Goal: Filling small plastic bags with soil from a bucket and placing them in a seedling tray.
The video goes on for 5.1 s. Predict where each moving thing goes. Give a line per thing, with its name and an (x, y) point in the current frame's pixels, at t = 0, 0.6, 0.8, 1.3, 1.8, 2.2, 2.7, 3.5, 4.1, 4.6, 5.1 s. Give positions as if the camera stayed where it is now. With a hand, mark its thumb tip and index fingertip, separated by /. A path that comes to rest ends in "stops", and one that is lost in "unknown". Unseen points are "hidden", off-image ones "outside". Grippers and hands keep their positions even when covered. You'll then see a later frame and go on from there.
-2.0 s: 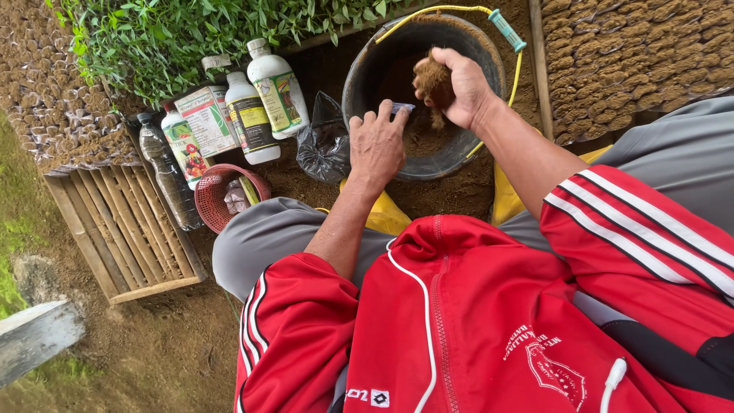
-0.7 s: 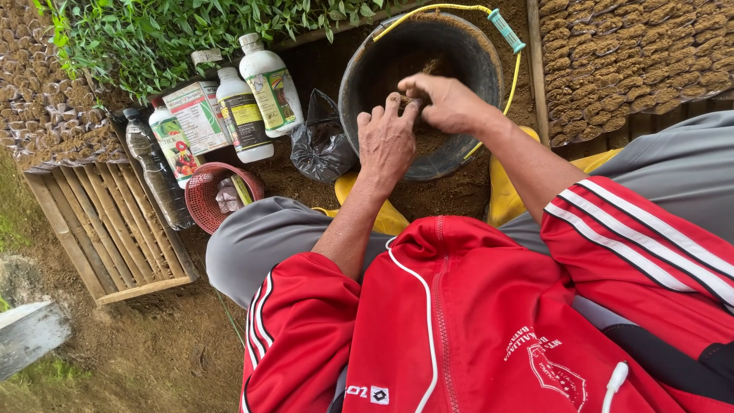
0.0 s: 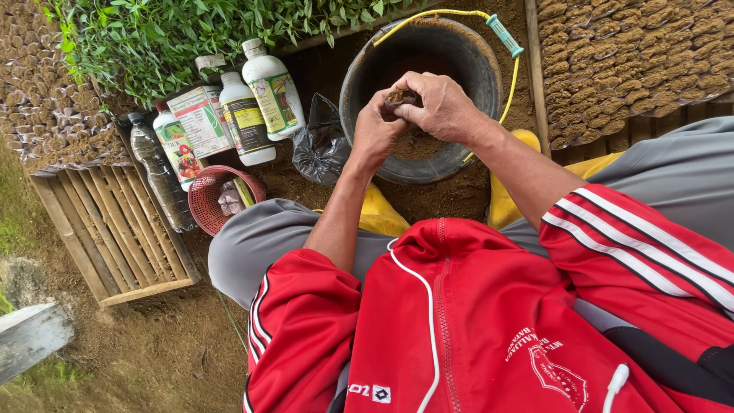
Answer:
small clear plastic seedling bag: (397, 104) (401, 115) (402, 115) (407, 117) (410, 115) (412, 115) (410, 114) (409, 113) (402, 100) stops
left hand: (413, 121)/(406, 93) (418, 129)/(416, 98) (417, 129)/(414, 97) (423, 132)/(419, 103) (423, 129)/(420, 112) (425, 132)/(421, 112) (427, 130)/(419, 119) (426, 129)/(422, 108) (415, 117)/(408, 87) (411, 116)/(403, 85) (414, 117)/(403, 78)
right hand: (402, 113)/(398, 97) (445, 117)/(449, 114) (438, 140)/(447, 134) (405, 148)/(418, 148) (433, 41)/(435, 59) (406, 42)/(419, 75) (398, 56)/(418, 89) (407, 46)/(419, 86) (409, 75)/(405, 99) (407, 82)/(403, 99) (415, 65)/(399, 76)

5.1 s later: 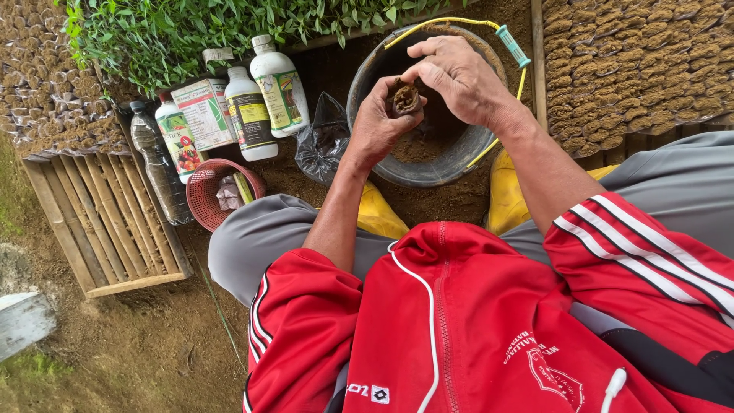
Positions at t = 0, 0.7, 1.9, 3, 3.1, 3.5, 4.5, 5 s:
small clear plastic seedling bag: (405, 100) (405, 101) (410, 108) (408, 107) (408, 107) (411, 98) (417, 90) hidden
left hand: (420, 120)/(411, 81) (418, 121)/(415, 89) (425, 126)/(420, 97) (412, 126)/(402, 67) (412, 127)/(403, 68) (409, 121)/(401, 70) (405, 120)/(406, 80) (403, 109)/(398, 72)
right hand: (426, 69)/(409, 79) (451, 83)/(445, 84) (415, 91)/(417, 101) (425, 116)/(405, 97) (423, 117)/(405, 97) (421, 113)/(412, 89) (427, 96)/(430, 77) unknown

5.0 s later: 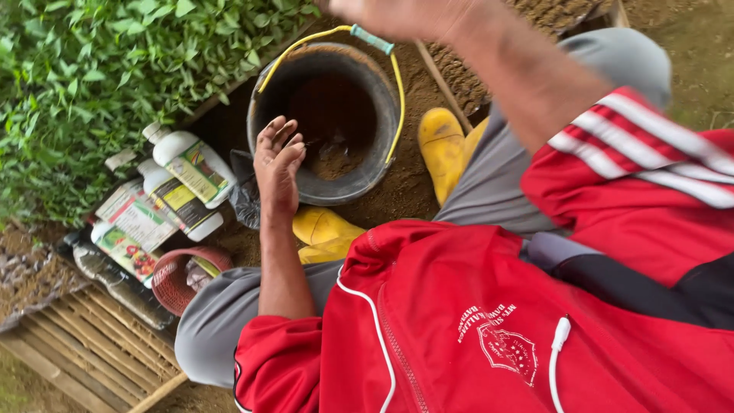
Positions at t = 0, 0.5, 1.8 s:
left hand: (301, 149)/(281, 119) (296, 154)/(277, 130) (299, 158)/(286, 137)

